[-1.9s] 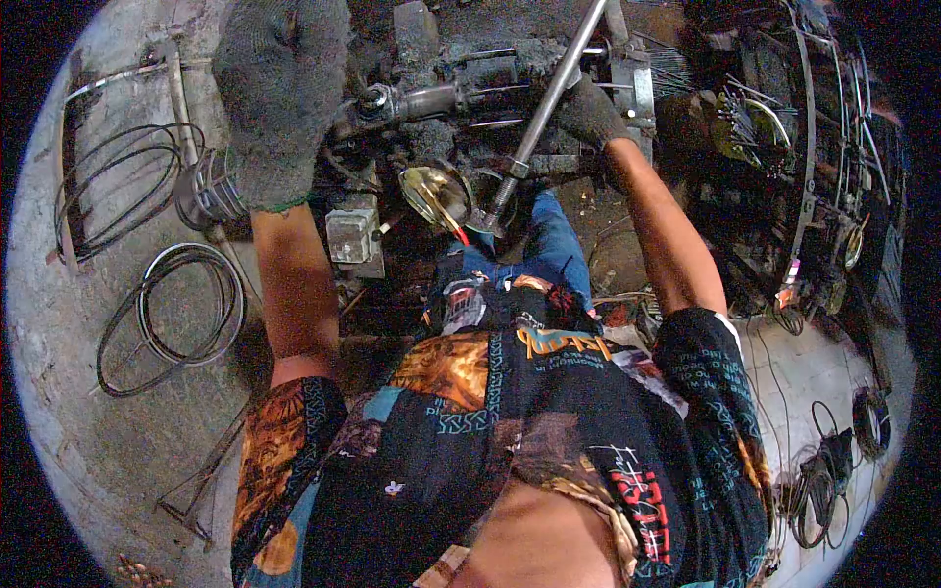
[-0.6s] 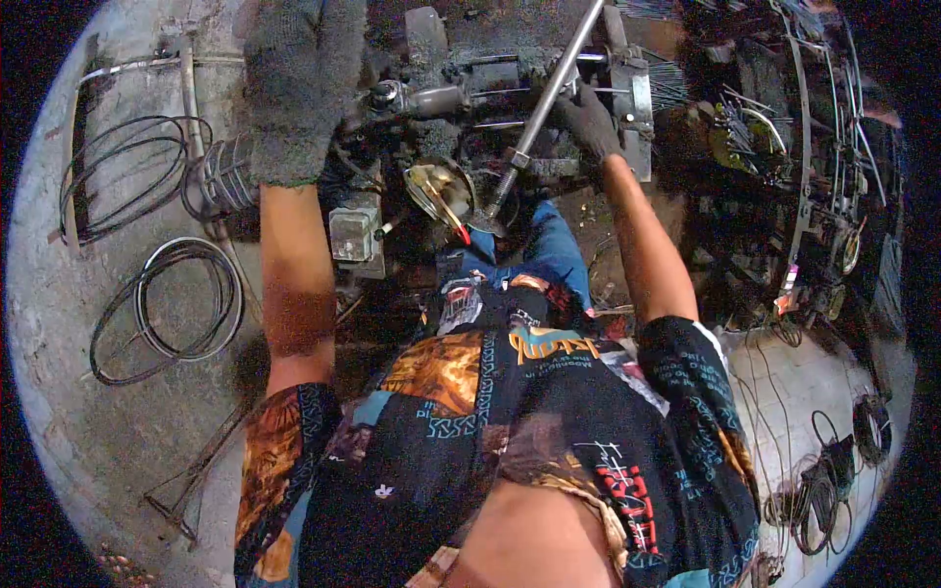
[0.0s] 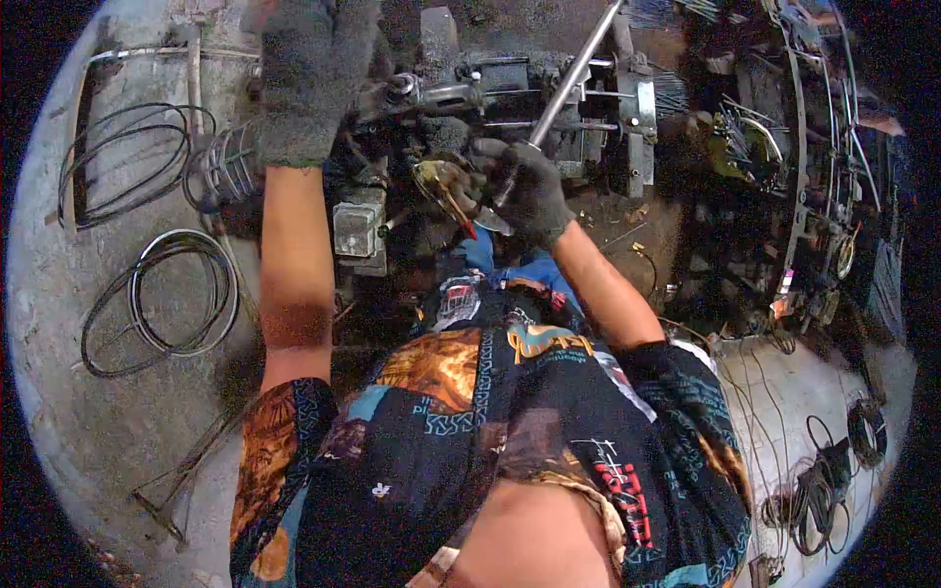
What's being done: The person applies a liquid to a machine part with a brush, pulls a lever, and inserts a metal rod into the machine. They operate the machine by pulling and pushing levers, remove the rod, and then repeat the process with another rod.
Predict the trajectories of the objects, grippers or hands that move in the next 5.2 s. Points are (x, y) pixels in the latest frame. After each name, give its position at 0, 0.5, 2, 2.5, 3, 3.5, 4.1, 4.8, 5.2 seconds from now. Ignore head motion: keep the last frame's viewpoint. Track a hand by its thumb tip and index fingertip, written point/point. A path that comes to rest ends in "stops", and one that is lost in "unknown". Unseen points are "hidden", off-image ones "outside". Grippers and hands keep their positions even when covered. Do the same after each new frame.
small brush with red-tipped handle: (451, 204) (467, 192) (561, 130) (568, 114) (567, 151) (514, 203) (472, 276) stops
long steel lever bar with nuts: (562, 93) (562, 93) (562, 93) (562, 93) (562, 93) (562, 93) (559, 103) (544, 115) (575, 128)
left hand: outside outside outside outside outside outside (342, 34)/(340, 19) (380, 64)/(378, 44) (420, 62)/(419, 45)
right hand: (509, 145)/(487, 153) (468, 213)/(491, 210) (550, 152)/(561, 139) (554, 129)/(564, 122) (567, 181)/(574, 167) (537, 224)/(535, 193) (551, 66)/(551, 49) (526, 95)/(521, 72) (556, 103)/(552, 84)

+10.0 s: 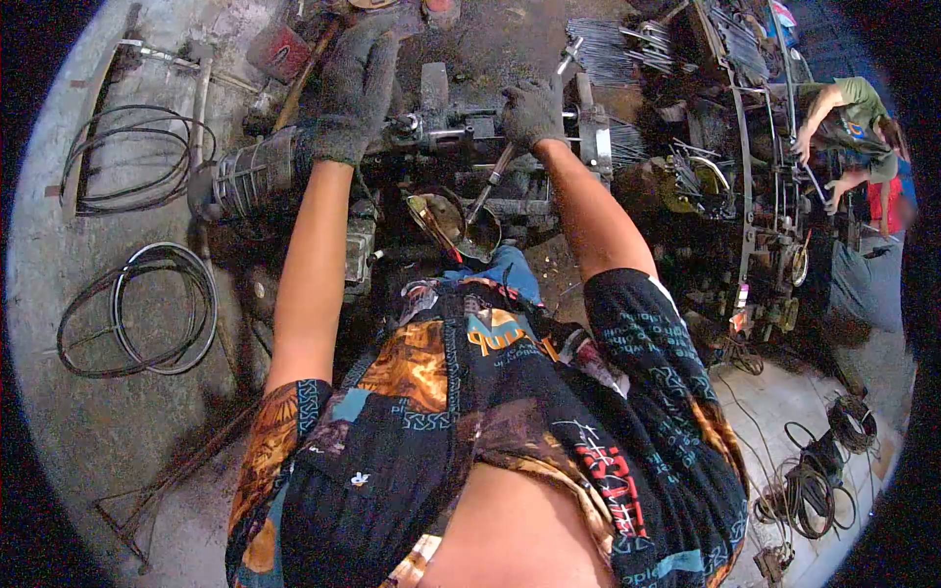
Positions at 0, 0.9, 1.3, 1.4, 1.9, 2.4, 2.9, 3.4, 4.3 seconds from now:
lever with round brown knob: hidden hidden hidden hidden hidden (379, 61) (380, 57) (371, 65) (309, 96)
left hand: (389, 41)/(391, 24) (382, 41)/(380, 25) (385, 40)/(386, 24) (385, 40)/(384, 23) (384, 38)/(383, 21) (387, 37)/(385, 22) (402, 40)/(391, 18) (401, 43)/(375, 24) (281, 64)/(281, 66)

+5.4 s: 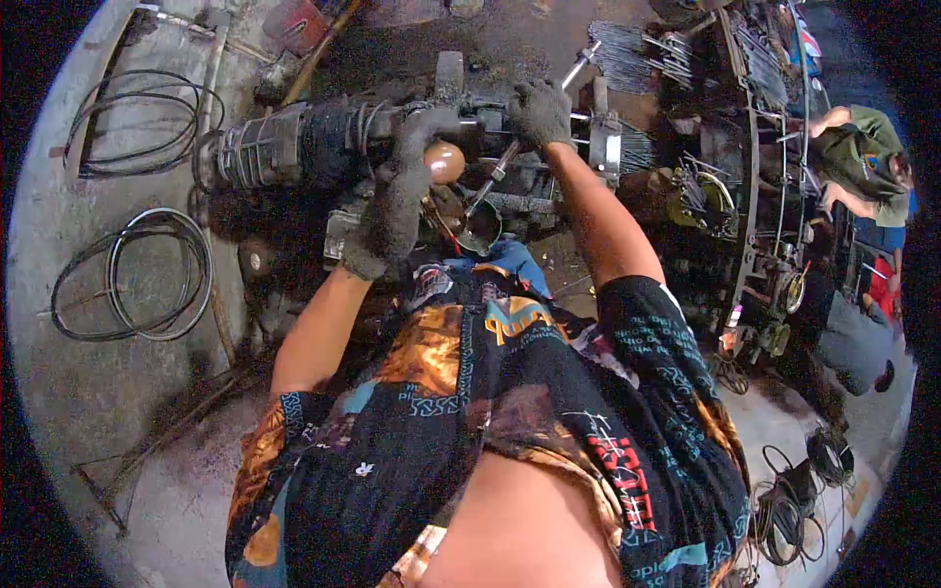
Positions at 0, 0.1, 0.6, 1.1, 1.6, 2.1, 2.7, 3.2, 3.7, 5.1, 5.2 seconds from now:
lever with round brown knob: (440, 150) (438, 150) (423, 151) (419, 154) (421, 151) (410, 150) (403, 148) (402, 144) stops
long steel lever bar with nuts: (534, 125) (534, 125) (537, 123) (539, 123) (537, 121) (543, 120) (548, 117) stops
left hand: (435, 164)/(448, 119) (433, 158)/(448, 121) (427, 182)/(421, 138) (421, 181)/(414, 137) (417, 186)/(405, 152) (420, 187)/(396, 148) (412, 186)/(386, 151) (412, 178)/(383, 140) stops
right hand: (513, 99)/(519, 91) (514, 100)/(520, 90) (511, 137)/(511, 114) (519, 132)/(519, 109) (529, 121)/(526, 101) stops

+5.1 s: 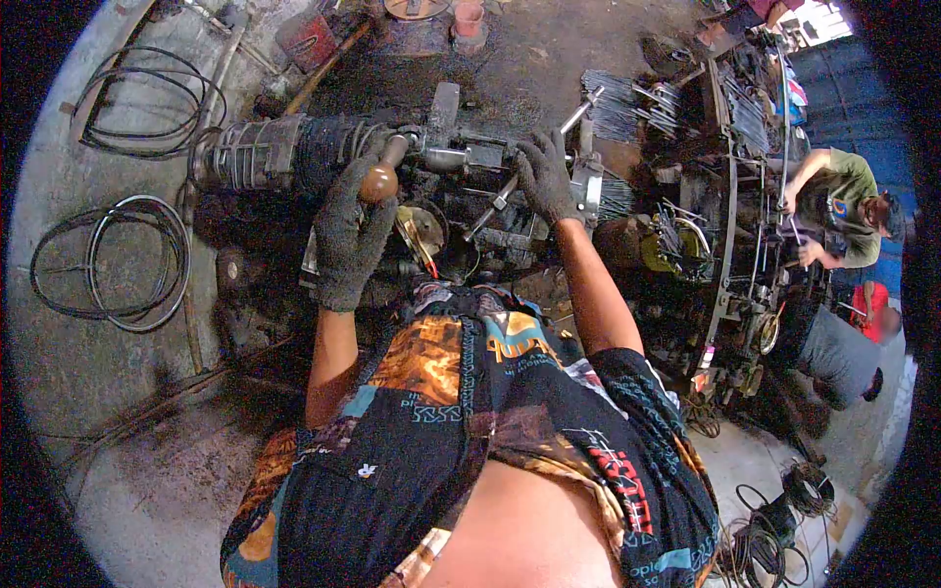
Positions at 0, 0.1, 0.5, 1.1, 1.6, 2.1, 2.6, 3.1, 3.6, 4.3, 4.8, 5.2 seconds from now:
lever with round brown knob: (388, 162) (389, 161) (391, 161) (388, 160) (385, 161) (385, 163) (385, 162) (382, 162) (382, 151) (338, 115) (363, 76) (439, 76)
left hand: (393, 196)/(371, 162) (393, 197)/(372, 161) (394, 196)/(372, 157) (392, 196)/(369, 161) (388, 195)/(366, 164) (390, 195)/(367, 163) (389, 196)/(367, 162) (384, 196)/(365, 167) (393, 146)/(382, 130) (320, 67)/(314, 69) (333, 4)/(335, 15) (472, 51)/(468, 70)
right hand: (519, 158)/(523, 143) (519, 158)/(523, 142) (519, 158)/(523, 143) (521, 158)/(525, 142) (523, 157)/(527, 141) (526, 156)/(532, 142) (531, 156)/(535, 140) (534, 155)/(539, 141) (534, 155)/(541, 141) (537, 151)/(546, 141) (535, 152)/(542, 143) (542, 142)/(552, 133)

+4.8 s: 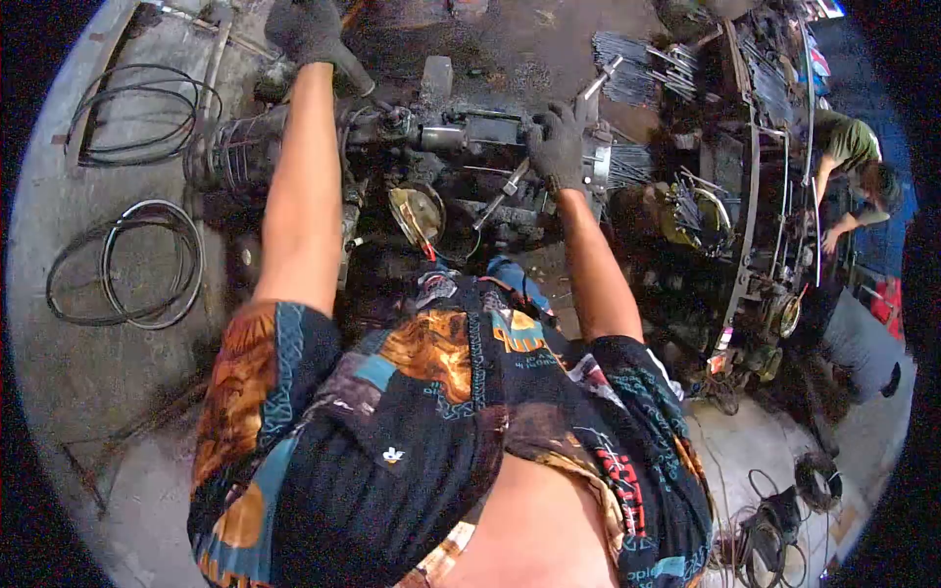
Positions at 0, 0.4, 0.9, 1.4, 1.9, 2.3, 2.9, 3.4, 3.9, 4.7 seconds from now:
lever with round brown knob: (341, 59) (408, 55) (409, 63) (407, 55) stops
small white switch handle: hidden hidden hidden hidden hidden (349, 259) (355, 238) (361, 244) (368, 249) (368, 249)
left hand: outside/(303, 1) (440, 24)/(440, 45) (404, 41)/(404, 37) (403, 253)/(387, 233) (405, 253)/(396, 227) (399, 283)/(389, 266) (363, 253)/(358, 249) (384, 232)/(378, 220) (522, 204)/(498, 204) (507, 189)/(481, 192)
right hand: (535, 125)/(542, 115) (541, 114)/(552, 104) (544, 122)/(555, 106) (546, 117)/(554, 102) (550, 119)/(559, 106) (559, 111)/(583, 92) (447, 153)/(462, 137) (451, 171)/(450, 154) (577, 148)/(574, 142) (618, 71)/(617, 67)

